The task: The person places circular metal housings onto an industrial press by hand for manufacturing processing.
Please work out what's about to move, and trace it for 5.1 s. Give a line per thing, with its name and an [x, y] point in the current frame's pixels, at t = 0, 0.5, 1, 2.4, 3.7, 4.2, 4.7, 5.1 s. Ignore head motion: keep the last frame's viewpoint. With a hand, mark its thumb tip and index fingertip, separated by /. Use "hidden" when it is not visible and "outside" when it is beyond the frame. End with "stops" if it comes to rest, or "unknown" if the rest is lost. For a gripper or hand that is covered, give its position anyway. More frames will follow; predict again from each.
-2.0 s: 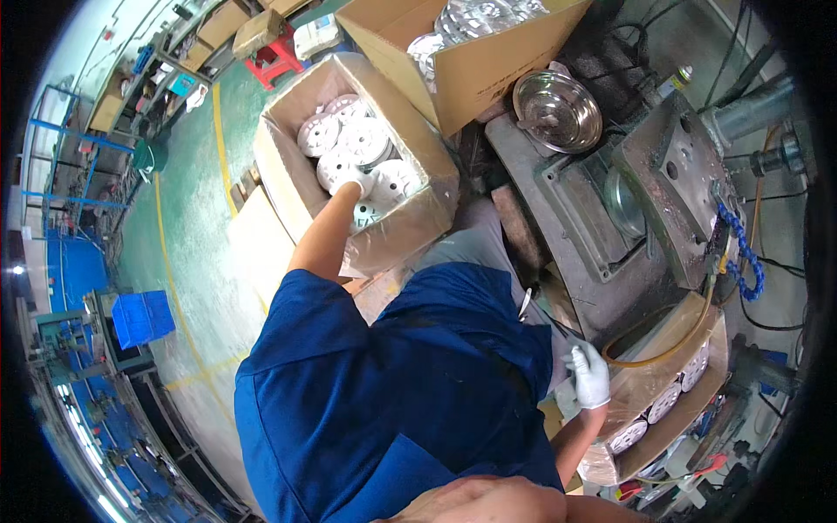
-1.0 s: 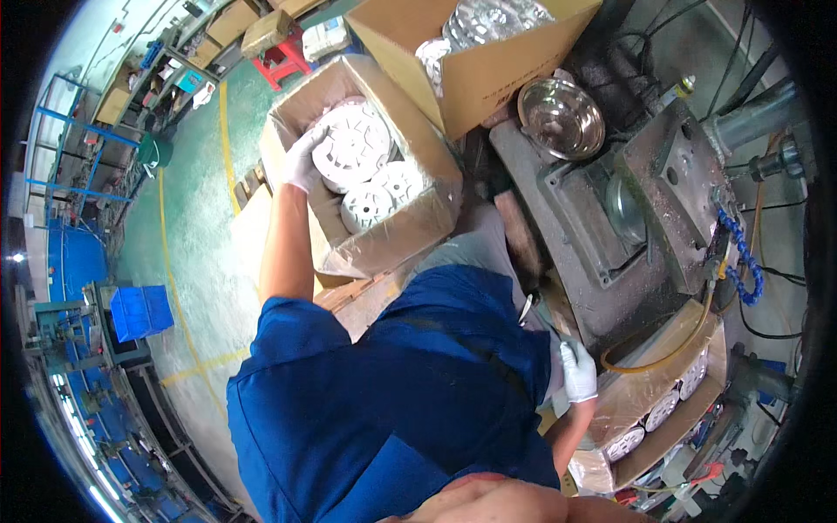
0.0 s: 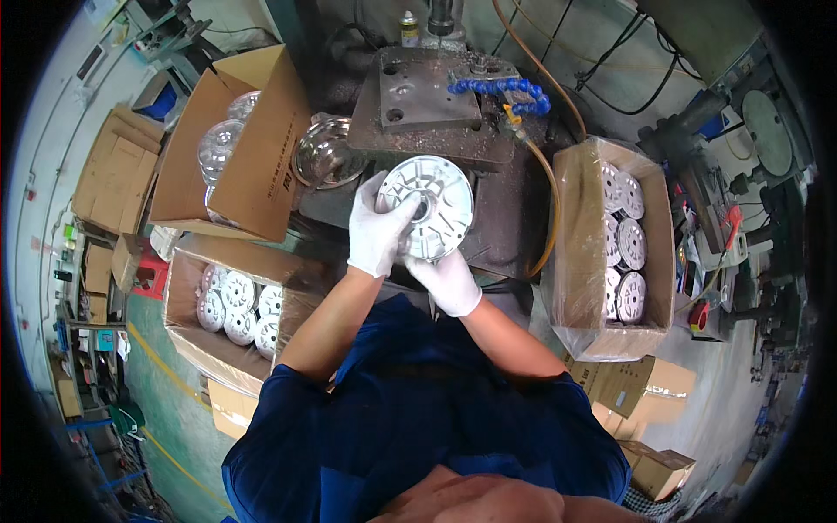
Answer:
round silver metal housing: [425, 207] [408, 96] [410, 94] [410, 91] [412, 90] [275, 178] [455, 293] [638, 253]
left hand: [416, 198]/[387, 173] [404, 81]/[379, 72] [407, 80]/[374, 88] [405, 77]/[379, 84] [404, 71]/[374, 73] [288, 177]/[299, 162] [427, 264]/[437, 277] [386, 245]/[399, 262]
right hand: [411, 257]/[412, 219] [459, 305]/[461, 295] [459, 302]/[466, 289] [457, 287]/[440, 294] [459, 284]/[443, 290] [455, 294]/[440, 296] [478, 294]/[474, 280] [646, 260]/[647, 258]

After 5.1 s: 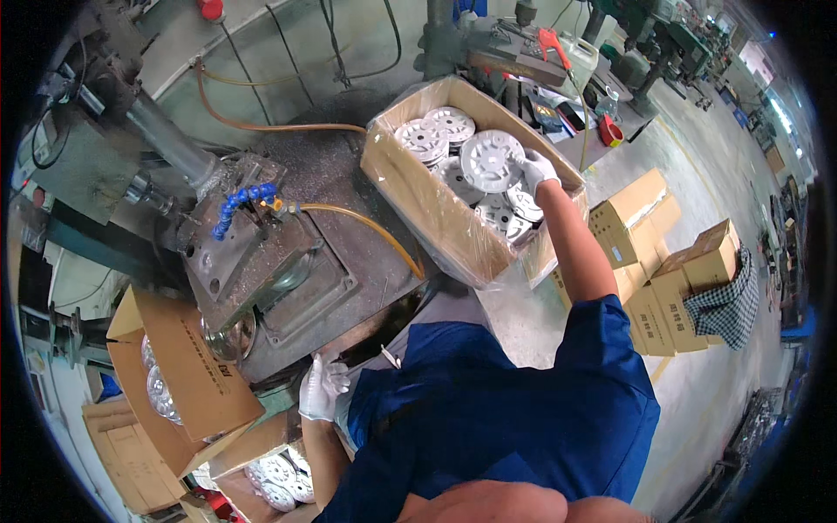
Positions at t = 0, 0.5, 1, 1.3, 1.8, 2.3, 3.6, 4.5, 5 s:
round silver metal housing: [297, 491] [297, 491] [297, 491] [297, 491] [297, 491] [310, 490] [300, 332] [211, 245] [213, 251]
left hand: [312, 357]/[336, 356] [292, 378]/[309, 373] [291, 384]/[306, 380] [273, 400]/[285, 397] [299, 485]/[292, 484] [289, 486]/[297, 482] [276, 365]/[252, 337] [203, 231]/[191, 252] [206, 237]/[196, 258]
right hand: [511, 154]/[512, 149] [472, 165]/[488, 155] [476, 164]/[481, 156] [486, 168]/[497, 160] [430, 269]/[434, 259] [401, 294]/[400, 274] [327, 294]/[314, 258] [409, 335]/[404, 329] [401, 334]/[396, 322]

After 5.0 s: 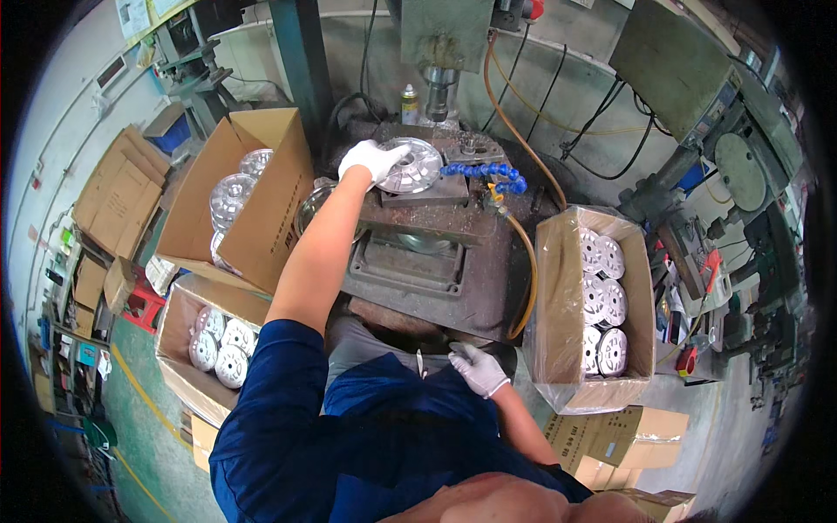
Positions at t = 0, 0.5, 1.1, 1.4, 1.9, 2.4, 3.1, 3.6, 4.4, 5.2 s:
round silver metal housing: [408, 166] [412, 165] [411, 166] [412, 166] [410, 165] [410, 165] [286, 259] [480, 359] [610, 355] hidden
left hand: [408, 151]/[375, 153] [407, 152]/[381, 152] [408, 152]/[378, 153] [408, 152]/[379, 152] [408, 152]/[379, 153] [409, 150]/[379, 152] [303, 253]/[318, 246] [426, 325]/[425, 346] [321, 289]/[332, 302] [197, 373]/[206, 362]
right hand: [453, 357]/[454, 345] [430, 366]/[425, 371] [442, 353]/[432, 357] [446, 352]/[434, 357] [446, 352]/[435, 357] [448, 350]/[436, 354] [444, 356]/[435, 358] [502, 355]/[501, 337] [600, 342]/[606, 339] [519, 345]/[520, 334]

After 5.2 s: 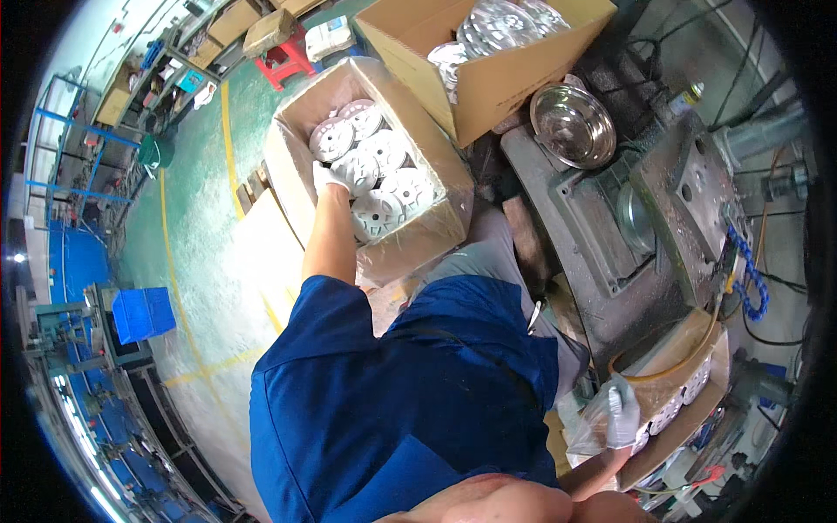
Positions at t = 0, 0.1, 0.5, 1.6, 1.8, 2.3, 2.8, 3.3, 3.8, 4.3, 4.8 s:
round silver metal housing: [332, 139] [332, 139] [332, 134] [578, 249] [587, 305] [665, 242] [691, 172] [690, 176] [686, 168] [688, 171] [690, 175]
left hand: [307, 155]/[324, 149] [316, 147]/[327, 148] [336, 138]/[335, 144] [521, 241]/[537, 225] [581, 267]/[617, 220] [675, 228]/[666, 172] [702, 162]/[674, 120] [700, 162]/[665, 128] stops
right hand: [615, 391]/[618, 379] [607, 389]/[608, 379] [600, 393]/[606, 383] [621, 295]/[560, 296] [626, 297]/[611, 280] [632, 307]/[634, 289] [561, 345]/[558, 336] [555, 336]/[555, 329] [549, 341]/[550, 334] [552, 321]/[536, 314] [554, 322]/[539, 314]

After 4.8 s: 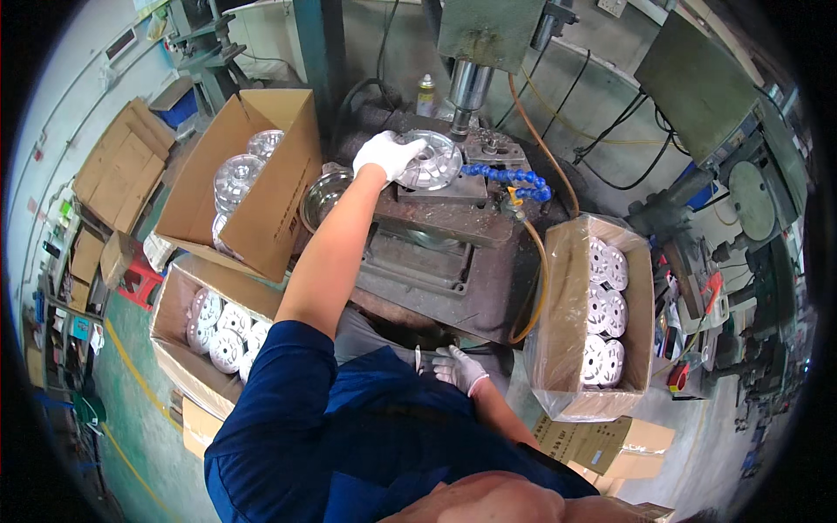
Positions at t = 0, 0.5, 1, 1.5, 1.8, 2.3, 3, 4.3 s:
round silver metal housing: [428, 160] [427, 163] [427, 160] [425, 160] [423, 156] [298, 256] [613, 344] [613, 262]
left hand: [424, 145]/[393, 143] [423, 146]/[393, 144] [423, 146]/[394, 144] [420, 140]/[392, 140] [398, 134]/[391, 132] [311, 255]/[319, 237] [402, 310]/[406, 322] [324, 305]/[330, 311]
right hand: [451, 346]/[436, 351] [453, 347]/[437, 352] [453, 347]/[437, 351] [453, 346]/[438, 350] [455, 346]/[440, 350] [441, 357]/[432, 353] [634, 349]/[635, 334] [650, 292]/[642, 284]

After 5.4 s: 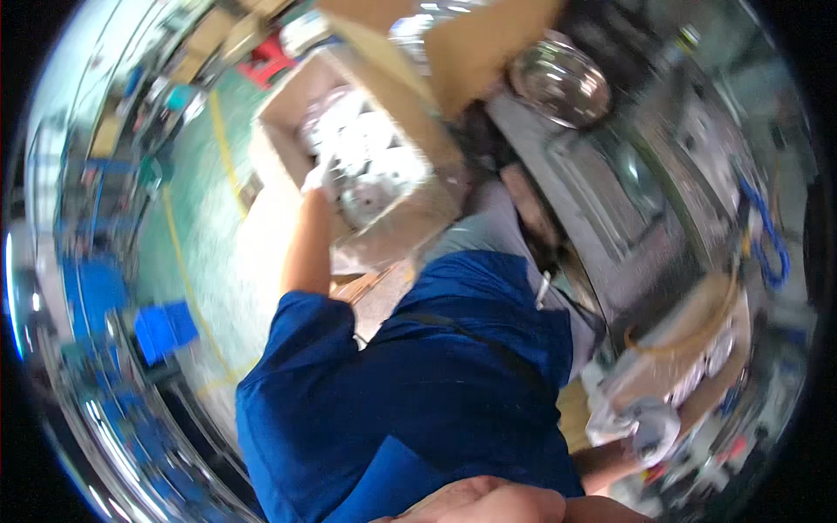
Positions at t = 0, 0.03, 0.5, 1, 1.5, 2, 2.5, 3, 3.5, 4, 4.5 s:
round silver metal housing: [346, 162] [346, 162] [346, 162] [351, 161] [359, 157] [321, 159] [583, 235] [608, 304] [650, 268] [667, 97] [688, 111]
left hand: [308, 161]/[315, 164] [327, 152]/[333, 157] [324, 168]/[331, 154] [322, 144]/[327, 155] [339, 150]/[334, 158] [322, 131]/[316, 134] [514, 215]/[515, 199] [591, 269]/[598, 194] [440, 119]/[443, 110] [686, 87]/[662, 53] [705, 104]/[672, 66]
right hand: [643, 454]/[634, 417] [639, 452]/[633, 415] [573, 347]/[575, 336] [563, 347]/[568, 335] [570, 345]/[579, 334] [580, 330]/[588, 319] [576, 291]/[558, 260] [582, 301]/[583, 272] [585, 347]/[562, 337] [583, 340]/[564, 331] [592, 341]/[575, 329]

